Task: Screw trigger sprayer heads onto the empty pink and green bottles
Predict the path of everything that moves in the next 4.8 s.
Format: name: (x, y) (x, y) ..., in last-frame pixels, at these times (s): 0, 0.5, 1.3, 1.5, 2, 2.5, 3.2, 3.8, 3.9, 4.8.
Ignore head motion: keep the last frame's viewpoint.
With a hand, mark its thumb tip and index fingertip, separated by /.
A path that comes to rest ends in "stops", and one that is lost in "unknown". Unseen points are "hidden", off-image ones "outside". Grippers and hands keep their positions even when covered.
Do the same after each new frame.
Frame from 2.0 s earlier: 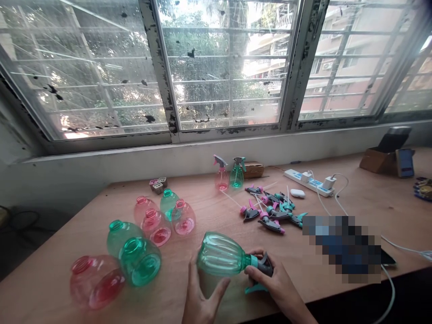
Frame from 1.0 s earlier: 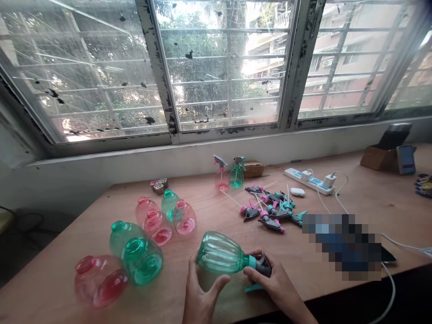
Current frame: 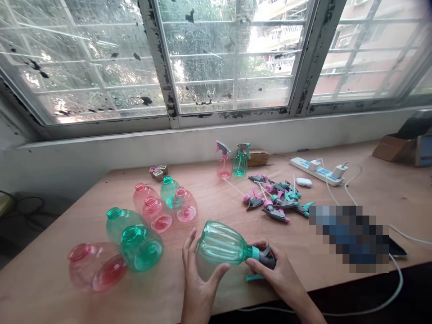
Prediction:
teal and grey trigger sprayer head: (265, 258) (265, 258) (263, 261) (262, 262) (262, 269) (269, 260) (271, 257) stops
left hand: (222, 258)/(201, 235) (224, 260)/(201, 234) (222, 256)/(203, 240) (220, 253)/(202, 242) (214, 253)/(201, 240) (224, 265)/(201, 238) (224, 260)/(203, 237) (223, 260)/(205, 237) (226, 264)/(204, 237) (223, 262)/(206, 237)
right hand: (248, 260)/(248, 251) (248, 259)/(249, 250) (246, 264)/(248, 251) (245, 266)/(246, 252) (244, 271)/(244, 256) (252, 263)/(254, 252) (253, 258)/(254, 249) stops

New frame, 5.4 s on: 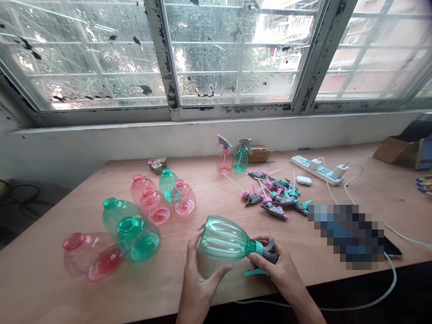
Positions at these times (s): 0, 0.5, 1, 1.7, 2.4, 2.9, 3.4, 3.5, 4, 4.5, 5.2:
left hand: (225, 258)/(202, 230) (224, 258)/(201, 228) (224, 258)/(201, 228) (220, 253)/(204, 231) (220, 254)/(205, 228) (219, 252)/(205, 229) (220, 253)/(204, 228) (226, 257)/(204, 228) (227, 259)/(202, 228) (222, 258)/(202, 229) (217, 251)/(201, 230)

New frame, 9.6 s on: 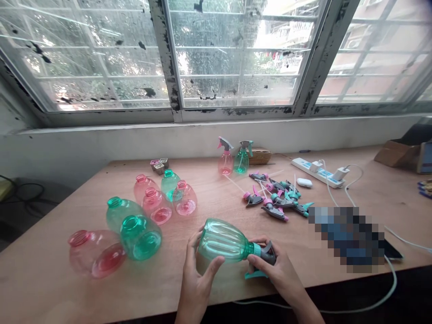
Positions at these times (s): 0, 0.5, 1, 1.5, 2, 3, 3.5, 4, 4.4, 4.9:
green ribbed bottle: (223, 240) (223, 243) (225, 243) (226, 242) (223, 246) (236, 287) (232, 297) (238, 168) stops
teal and grey trigger sprayer head: (267, 255) (267, 258) (268, 257) (269, 256) (266, 258) (279, 279) (288, 298) (268, 163) (240, 149) (242, 150)
green ribbed bottle: (141, 238) (141, 238) (141, 238) (141, 238) (141, 238) (141, 238) (141, 238) (141, 238) (139, 239) (166, 233)
left hand: (218, 254)/(203, 232) (215, 254)/(203, 237) (221, 263)/(204, 235) (220, 260)/(205, 235) (214, 263)/(201, 235) (245, 315)/(227, 270) outside/(241, 296) (164, 254)/(160, 241) (135, 245)/(93, 237) (167, 235)/(150, 226)
right hand: (248, 254)/(249, 247) (249, 258)/(250, 250) (250, 257)/(252, 248) (253, 253)/(252, 248) (248, 261)/(249, 250) (286, 254)/(257, 260) (278, 248)/(275, 301) (269, 162)/(266, 160) (239, 158)/(241, 152) (241, 148)/(246, 137)

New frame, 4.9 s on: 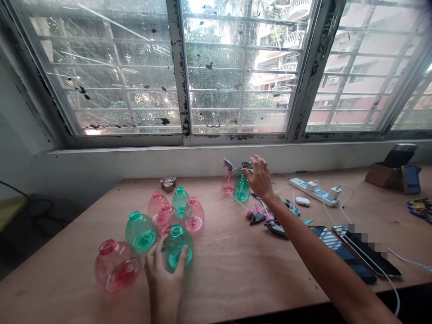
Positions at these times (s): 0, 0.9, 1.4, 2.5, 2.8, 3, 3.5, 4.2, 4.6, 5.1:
green ribbed bottle: (178, 248) (221, 240) (207, 247) (225, 258) (226, 255) (222, 259) (225, 257) (226, 253) (227, 254) (229, 256)
teal and grey trigger sprayer head: hidden (293, 235) (275, 251) (266, 257) (266, 265) (263, 269) (263, 271) (265, 266) (265, 268) (268, 265)
left hand: (184, 245)/(168, 237) (228, 244)/(213, 231) (188, 239)/(201, 235) (230, 258)/(207, 239) (232, 262)/(207, 241) (229, 261)/(204, 241) (236, 267)/(203, 242) (225, 257)/(204, 245) (224, 259)/(200, 242) (230, 264)/(209, 244)
right hand: (245, 169)/(250, 159) (298, 226)/(293, 227) (267, 254)/(264, 234) (253, 255)/(254, 249) (252, 259)/(253, 258) (248, 267)/(251, 263) (249, 268)/(250, 270) (251, 261)/(250, 262) (251, 264)/(250, 263) (253, 260)/(252, 259)

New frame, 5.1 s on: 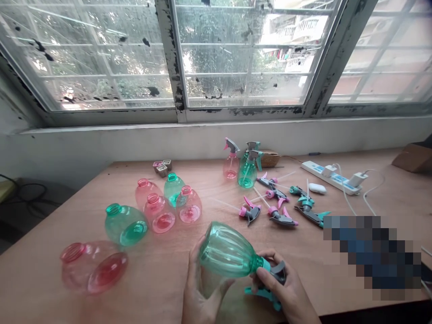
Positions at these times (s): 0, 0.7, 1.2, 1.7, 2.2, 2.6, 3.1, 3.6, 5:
left hand: (228, 271)/(203, 242) (232, 286)/(200, 245) (228, 273)/(199, 242) (226, 268)/(201, 241) (228, 269)/(203, 240) (226, 267)/(202, 240) (227, 270)/(199, 241) (227, 271)/(197, 241) (220, 270)/(202, 241)
right hand: (258, 268)/(255, 262) (255, 273)/(253, 267) (255, 273)/(253, 266) (257, 267)/(254, 259) (255, 269)/(255, 260) (256, 270)/(254, 261) (257, 272)/(255, 264) (253, 276)/(253, 266) (256, 270)/(255, 260)

